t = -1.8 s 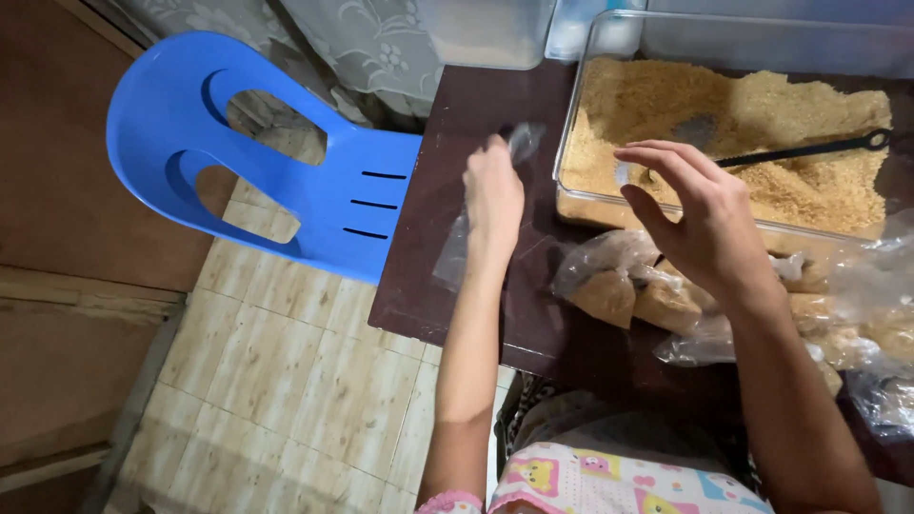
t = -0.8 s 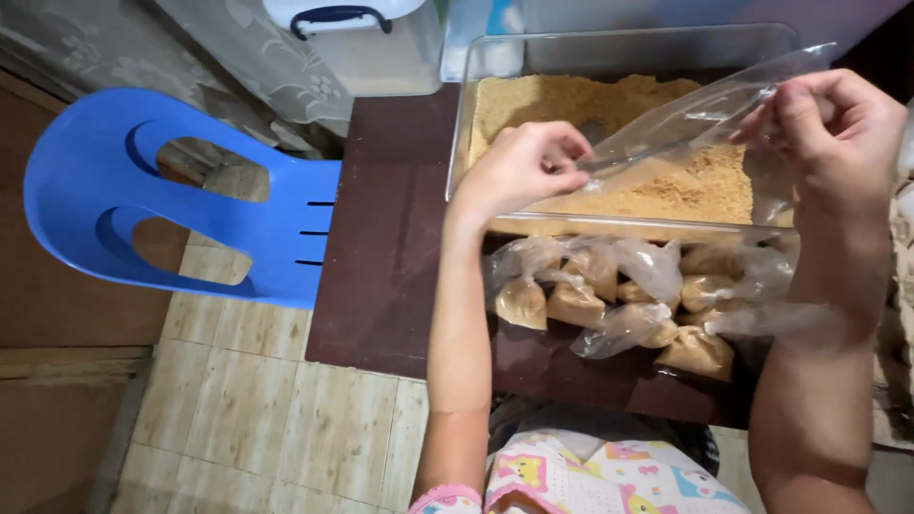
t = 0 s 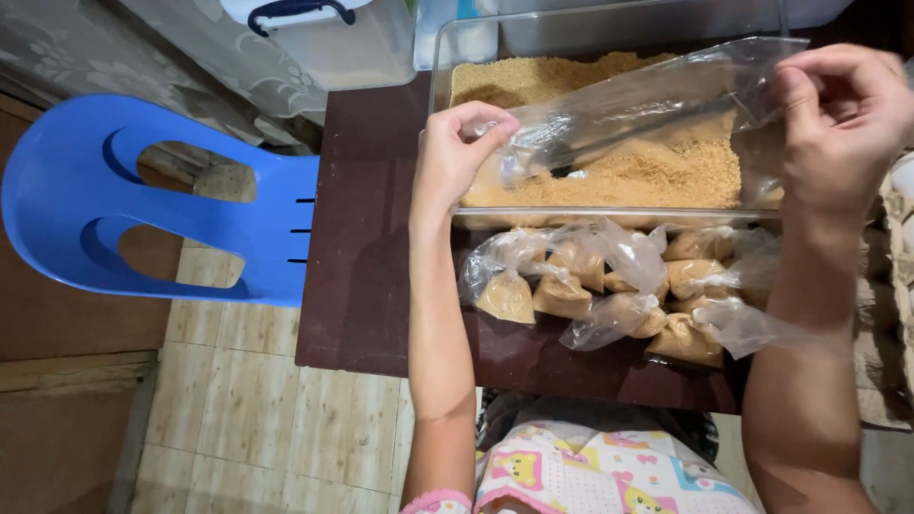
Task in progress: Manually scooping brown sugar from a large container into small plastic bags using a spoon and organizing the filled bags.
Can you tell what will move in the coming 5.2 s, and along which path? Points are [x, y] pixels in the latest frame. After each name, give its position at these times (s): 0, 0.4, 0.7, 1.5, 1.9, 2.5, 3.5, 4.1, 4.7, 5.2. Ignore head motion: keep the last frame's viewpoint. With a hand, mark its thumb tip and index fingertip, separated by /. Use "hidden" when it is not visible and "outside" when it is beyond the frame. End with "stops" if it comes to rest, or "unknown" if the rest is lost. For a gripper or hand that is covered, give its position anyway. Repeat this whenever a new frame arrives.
small clear plastic bag: [636, 111] [612, 129] [600, 120] [594, 141] [586, 164] [588, 134] [591, 124] [592, 125] [559, 101] [564, 113]
black long-handled spoon: [636, 131] [636, 131] [636, 131] [636, 131] [636, 131] [636, 131] [644, 130] [631, 165] [635, 142] [683, 127]
left hand: [521, 124]/[517, 126] [581, 173]/[576, 118] [566, 147]/[569, 141] [584, 136]/[581, 106] [581, 143]/[583, 143] [572, 121]/[574, 119] [565, 115]/[572, 113] [566, 116]/[572, 119] [525, 100]/[533, 93] [531, 113]/[542, 105]
right hand: [785, 62]/[789, 64] [708, 91]/[695, 79] [676, 95]/[690, 82] [673, 151]/[615, 150] [695, 183]/[615, 167] [636, 159]/[614, 162] [696, 149]/[663, 101] [692, 171]/[683, 159] [679, 147]/[681, 126] [796, 110]/[725, 109]

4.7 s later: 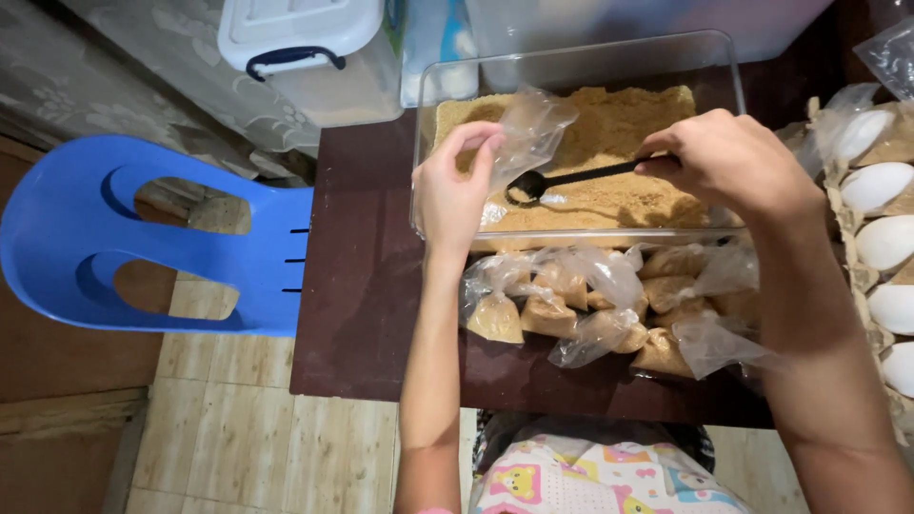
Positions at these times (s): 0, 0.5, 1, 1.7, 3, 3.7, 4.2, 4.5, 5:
small clear plastic bag: [521, 140] [525, 152] [526, 157] [529, 143] [520, 146] [523, 141] [535, 152] [531, 177] [536, 178]
black long-handled spoon: [600, 171] [642, 156] [649, 137] [650, 149] [605, 187] [660, 158] [683, 105] [645, 128] [626, 140]
left hand: [495, 139]/[501, 132] [501, 149]/[511, 142] [508, 155]/[509, 153] [511, 155]/[508, 152] [499, 147]/[503, 145] [498, 149]/[501, 144] [513, 155]/[516, 151] [523, 159]/[524, 155] [536, 177]/[520, 146]
right hand: [639, 175]/[641, 157] [736, 141]/[678, 141] [715, 130]/[700, 116] [742, 152]/[680, 143] [661, 185]/[628, 182] [759, 160]/[708, 152] [775, 126]/[746, 102] [732, 126]/[700, 111] [746, 135]/[667, 133]

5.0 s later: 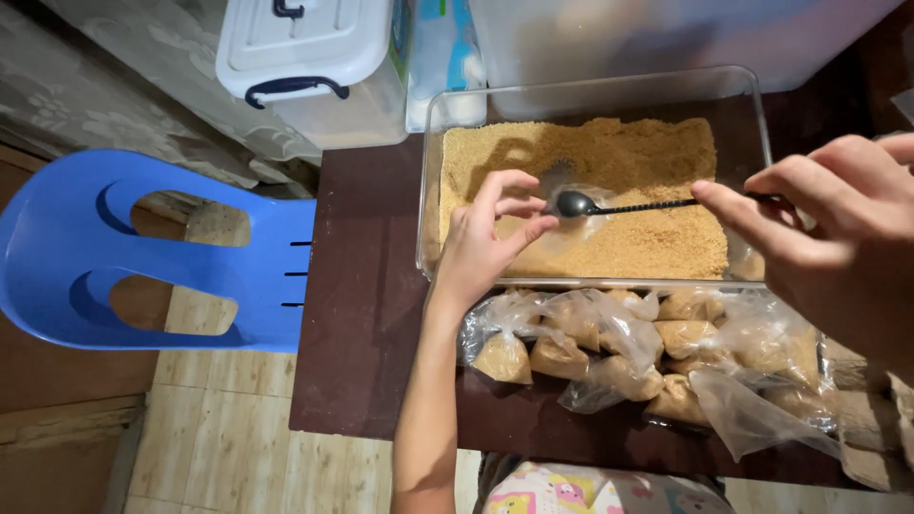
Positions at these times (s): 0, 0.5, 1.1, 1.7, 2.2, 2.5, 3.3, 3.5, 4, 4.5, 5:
small clear plastic bag: [554, 223] [545, 222] [489, 202] [488, 194] [499, 196] [516, 202] [530, 214] [534, 218] [535, 218] [529, 225] [529, 225]
black long-handled spoon: [660, 204] [696, 136] [594, 225] [627, 218] [646, 206] [661, 184] [655, 185] [654, 183] [644, 193] [633, 196] [628, 195]
left hand: [555, 223]/[537, 187] [521, 203]/[525, 204] [449, 189]/[458, 182] [459, 184]/[470, 171] [472, 184]/[479, 168] [501, 186]/[482, 161] [521, 198]/[523, 174] [530, 197]/[534, 184] [529, 199]/[534, 192] [535, 203]/[535, 202] [533, 206]/[533, 209]
right hand: [785, 192]/[700, 188] [843, 178]/[791, 124] [695, 217]/[620, 211] [702, 228]/[665, 207] [738, 224]/[690, 198] [763, 210]/[713, 184] [759, 191]/[711, 173] [760, 189]/[709, 169] [742, 184]/[695, 175] [747, 184]/[668, 173] [725, 190]/[663, 168]

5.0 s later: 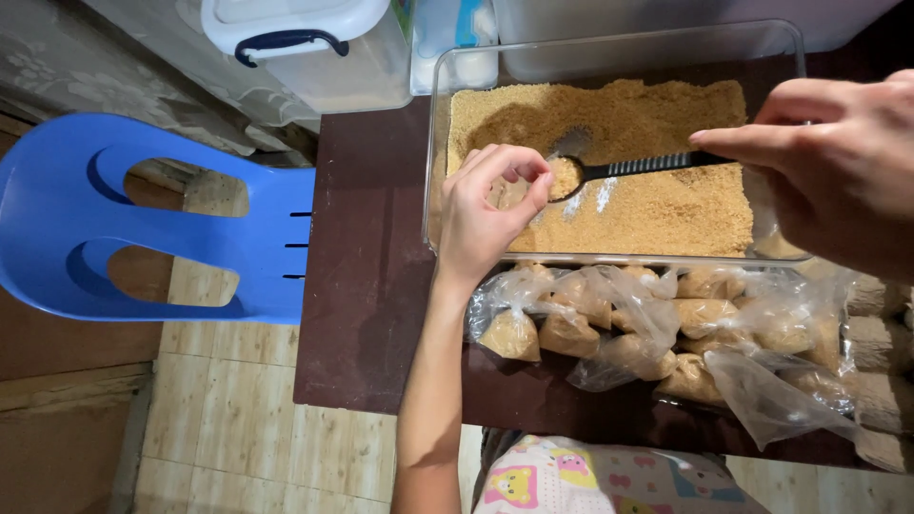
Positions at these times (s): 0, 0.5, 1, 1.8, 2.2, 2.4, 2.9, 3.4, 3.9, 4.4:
small clear plastic bag: [543, 197] [542, 198] [546, 193] [546, 190] [521, 174] [522, 174] [525, 177] [526, 178] [531, 177] [536, 175]
black long-handled spoon: [651, 164] [645, 165] [651, 150] [657, 153] [736, 124] [728, 124] [675, 207] [694, 160] [705, 153] [707, 143]
left hand: [547, 176]/[547, 179] [547, 177]/[545, 176] [551, 180]/[548, 179] [533, 175]/[533, 172] [495, 146]/[492, 156] [493, 146]/[490, 155] [498, 150]/[492, 155] [504, 149]/[493, 156] [515, 153]/[503, 135] [517, 154]/[525, 143]
right hand: [760, 159]/[691, 134] [719, 154]/[678, 146] [695, 144]/[687, 139] [763, 134]/[741, 141] [860, 132]/[803, 108] [842, 112]/[773, 102] [768, 191]/[711, 184] [801, 174]/[750, 152] [789, 166]/[757, 151] [788, 164]/[758, 145]

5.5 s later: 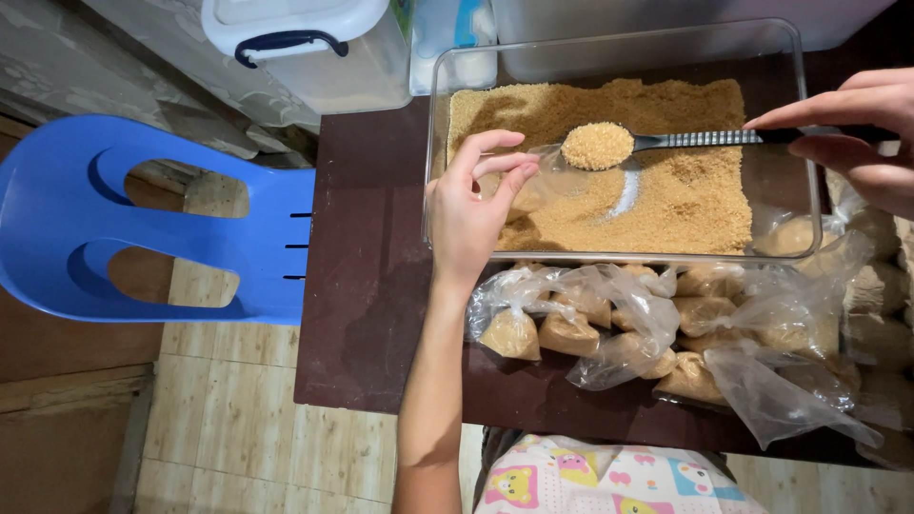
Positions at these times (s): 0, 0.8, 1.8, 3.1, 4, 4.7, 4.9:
small clear plastic bag: [546, 178] [546, 179] [538, 184] [526, 188] [563, 182] [567, 169] [562, 168]
black long-handled spoon: [693, 138] [688, 139] [653, 157] [628, 155] [684, 118] [706, 139] [692, 123]
left hand: [533, 163]/[520, 143] [527, 163]/[527, 136] [542, 177]/[538, 143] [525, 166]/[523, 149] [574, 148]/[573, 134] [565, 142]/[563, 129] [558, 140]/[556, 125]
right hand: [808, 143]/[750, 125] [803, 142]/[748, 119] [726, 154]/[689, 143] [647, 154]/[662, 149] [743, 55]/[733, 62] [778, 123]/[747, 139] [762, 120]/[762, 117]

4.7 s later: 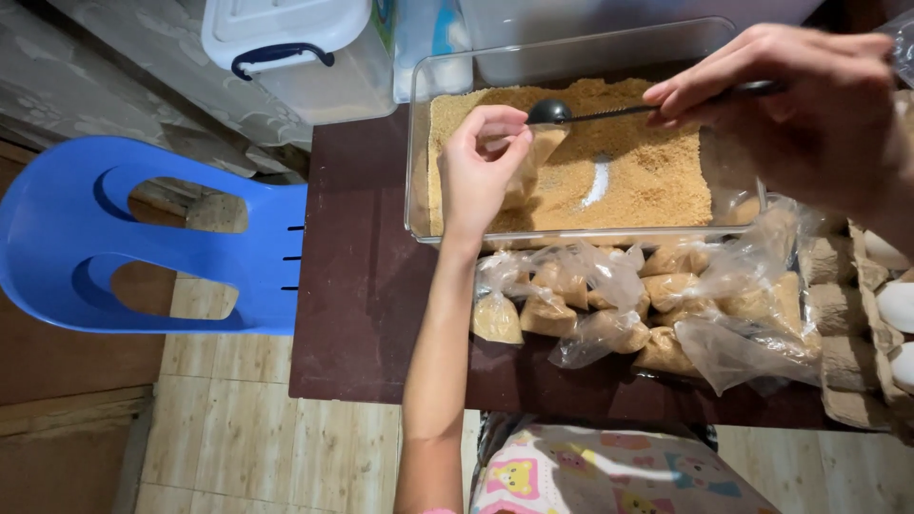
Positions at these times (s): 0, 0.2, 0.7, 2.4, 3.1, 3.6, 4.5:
small clear plastic bag: [531, 157] [527, 157] [525, 155] [633, 92] [641, 100] [644, 107] [633, 128]
black long-handled spoon: [631, 110] [627, 103] [691, 145] [593, 212] stops
left hand: [528, 133]/[526, 121] [522, 131]/[519, 118] [527, 121]/[526, 108] [620, 134]/[619, 130] [636, 161]/[644, 144] [644, 151]/[648, 126] [624, 143]/[639, 132]
right hand: [685, 91]/[666, 108] [684, 96]/[685, 94] [733, 102]/[757, 89] unknown

